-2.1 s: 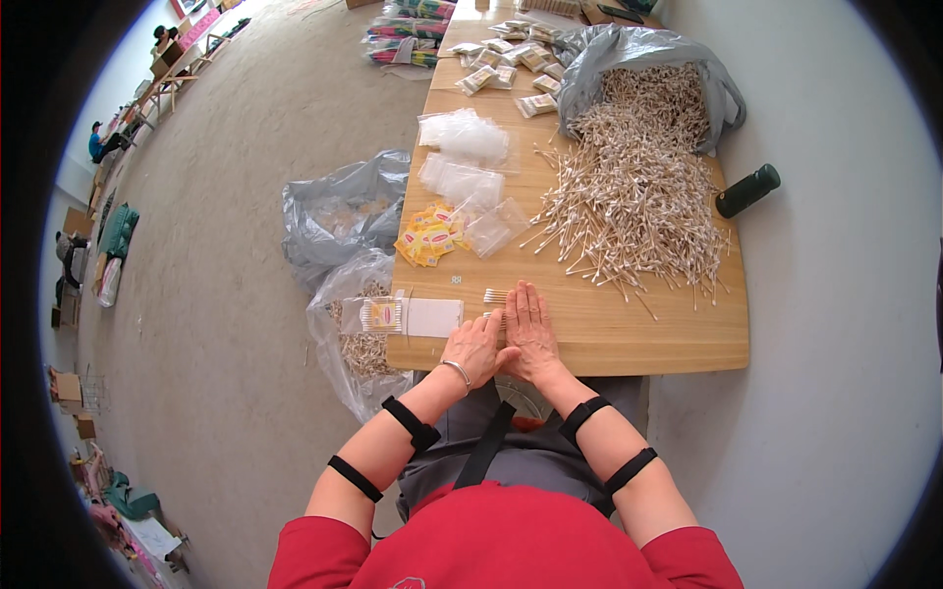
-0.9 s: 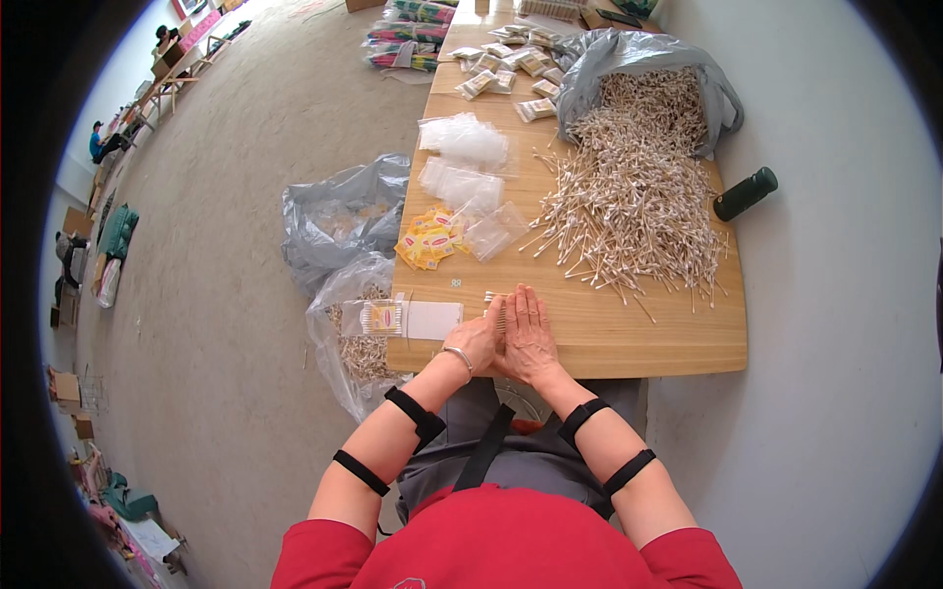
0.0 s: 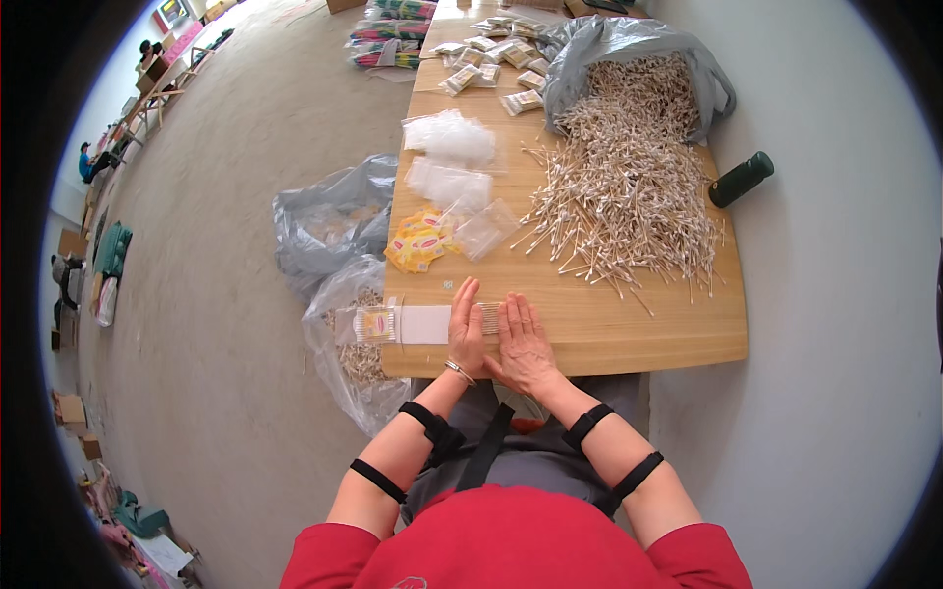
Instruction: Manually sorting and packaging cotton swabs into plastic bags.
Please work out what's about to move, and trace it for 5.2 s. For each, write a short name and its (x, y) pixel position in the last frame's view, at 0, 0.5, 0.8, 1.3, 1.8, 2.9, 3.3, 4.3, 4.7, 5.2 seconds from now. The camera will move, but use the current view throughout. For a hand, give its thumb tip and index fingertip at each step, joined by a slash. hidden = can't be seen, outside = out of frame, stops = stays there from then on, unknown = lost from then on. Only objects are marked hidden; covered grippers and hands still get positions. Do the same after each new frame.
bunch of cotton swabs: (492, 318) (450, 320) (441, 323) (438, 320) (428, 319) hidden hidden (407, 323) (390, 322) (388, 321)
left hand: (478, 304)/(475, 281) (431, 298)/(439, 280) (420, 302)/(428, 284) (415, 299)/(427, 282) (416, 301)/(418, 281) (369, 303)/(382, 294) (368, 304)/(381, 295) (341, 305)/(371, 290) (343, 308)/(375, 289) (367, 304)/(381, 290)
right hand: (482, 359)/(505, 304) (444, 351)/(465, 303) (436, 349)/(457, 302) (429, 351)/(448, 304) (421, 355)/(438, 302) unknown

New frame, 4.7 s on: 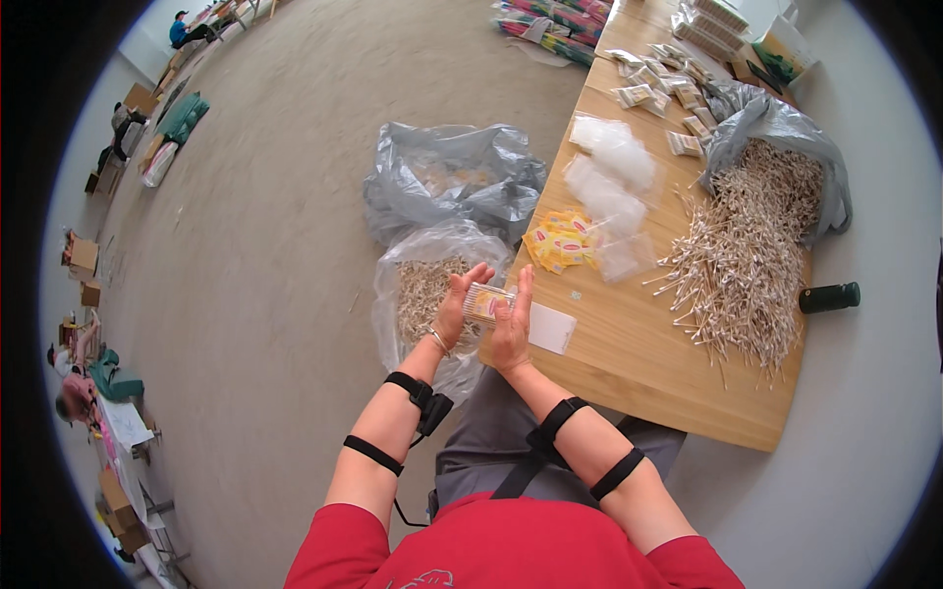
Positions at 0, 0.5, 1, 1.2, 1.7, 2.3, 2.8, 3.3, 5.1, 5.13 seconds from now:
small clear swab bag with yellow label: (485, 303) (489, 302) (495, 304) (504, 307) (484, 301) stops
bunch of cotton swabs: hidden hidden hidden hidden hidden (632, 308) (635, 319) (626, 329) stops
left hand: (452, 274)/(484, 265) (474, 277)/(489, 268) (498, 317)/(490, 276) (509, 332)/(500, 282) (578, 341)/(594, 304) (609, 343)/(621, 320) (622, 338)/(627, 311) (613, 331)/(616, 325) (614, 324)/(620, 305) (615, 323)/(620, 304)
right hand: (500, 299)/(523, 269) (494, 297)/(511, 268) (581, 304)/(593, 273) (624, 318)/(633, 293) (684, 349)/(698, 337) (647, 292)/(653, 268) (662, 323)/(666, 303) (673, 338)/(679, 329) (652, 356)/(657, 352) (653, 354)/(657, 351)

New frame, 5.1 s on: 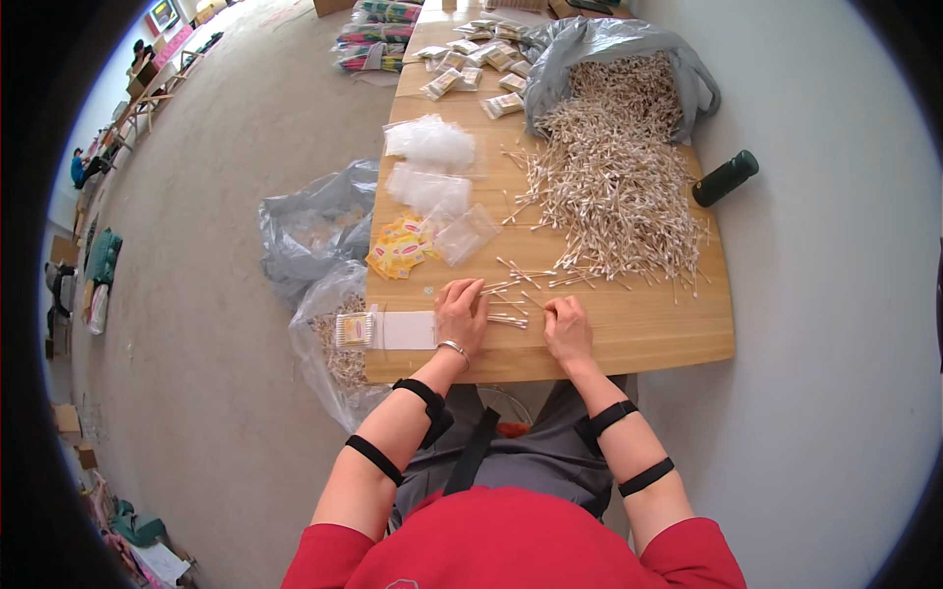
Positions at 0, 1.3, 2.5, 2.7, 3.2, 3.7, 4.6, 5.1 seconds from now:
bunch of cotton swabs: (501, 306) (504, 307) (491, 310) (491, 311) (481, 314) (484, 318) stops
left hand: (486, 300)/(483, 280) (490, 313)/(488, 295) (450, 299)/(447, 274) (464, 303)/(462, 279) (451, 294)/(454, 273) (466, 297)/(469, 277) (462, 299)/(455, 277) (475, 299)/(477, 282)
right hand: (542, 314)/(547, 309) (523, 298)/(523, 295) (512, 318)/(526, 280) (515, 308)/(526, 275) (499, 314)/(493, 284) (496, 311)/(496, 284) (516, 276)/(518, 273) (524, 297)/(527, 293)

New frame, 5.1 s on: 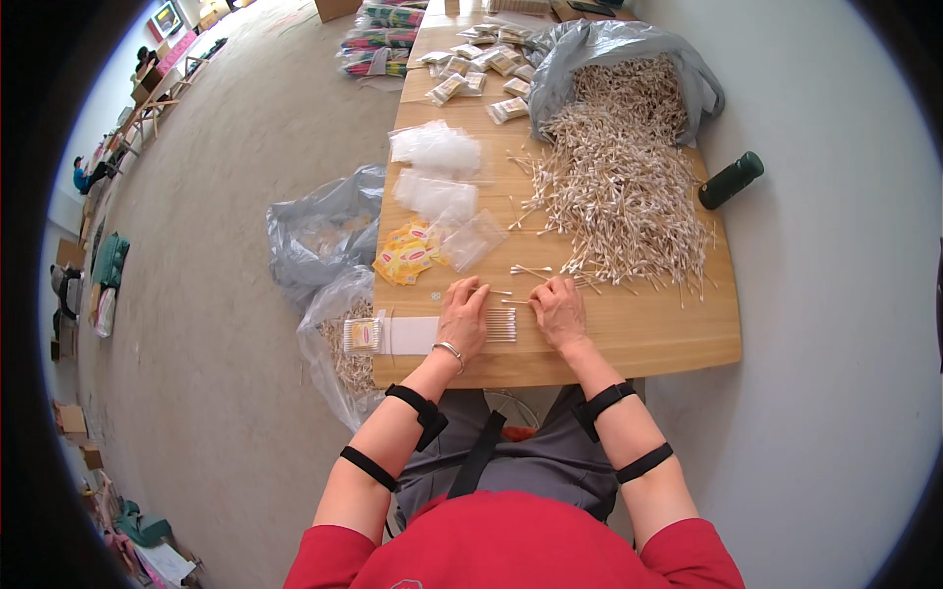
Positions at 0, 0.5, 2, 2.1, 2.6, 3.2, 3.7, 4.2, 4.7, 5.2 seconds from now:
left hand: (483, 304)/(485, 287) (473, 308)/(477, 283) (454, 299)/(467, 281) (455, 297)/(468, 280) (457, 302)/(471, 284) (456, 303)/(471, 285) (470, 314)/(471, 293) (497, 376)/(489, 335) (501, 375)/(487, 331) (503, 368)/(485, 325)
right hand: (532, 301)/(535, 298) (516, 293)/(513, 287) (489, 344)/(496, 296) (489, 344)/(496, 296) (520, 312)/(529, 285) (486, 340)/(509, 296) (475, 359)/(500, 302) (482, 352)/(501, 301) stops

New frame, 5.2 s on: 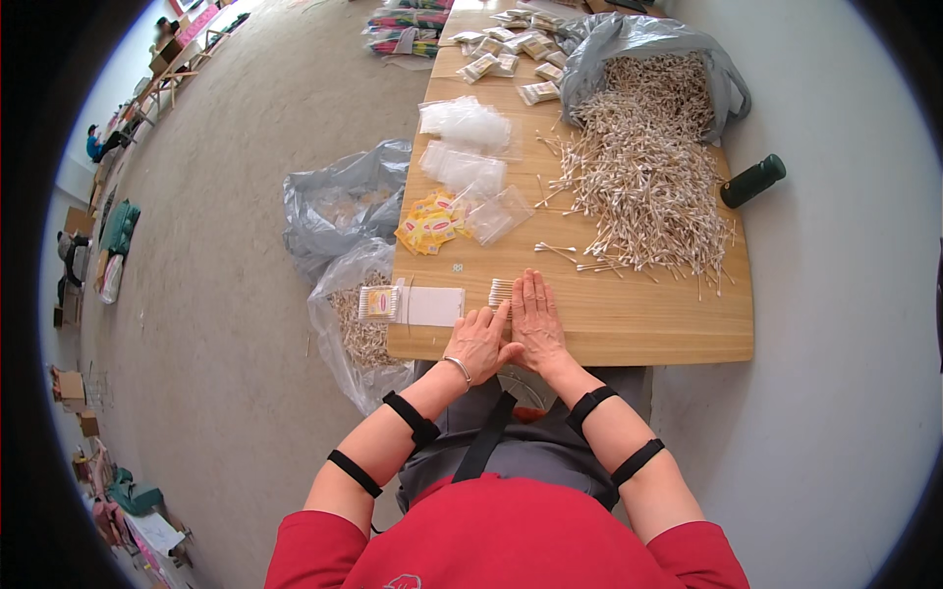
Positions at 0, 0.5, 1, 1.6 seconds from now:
left hand: (519, 346)/(504, 302) (523, 340)/(504, 295) (524, 333)/(504, 291) (501, 331)/(501, 285)

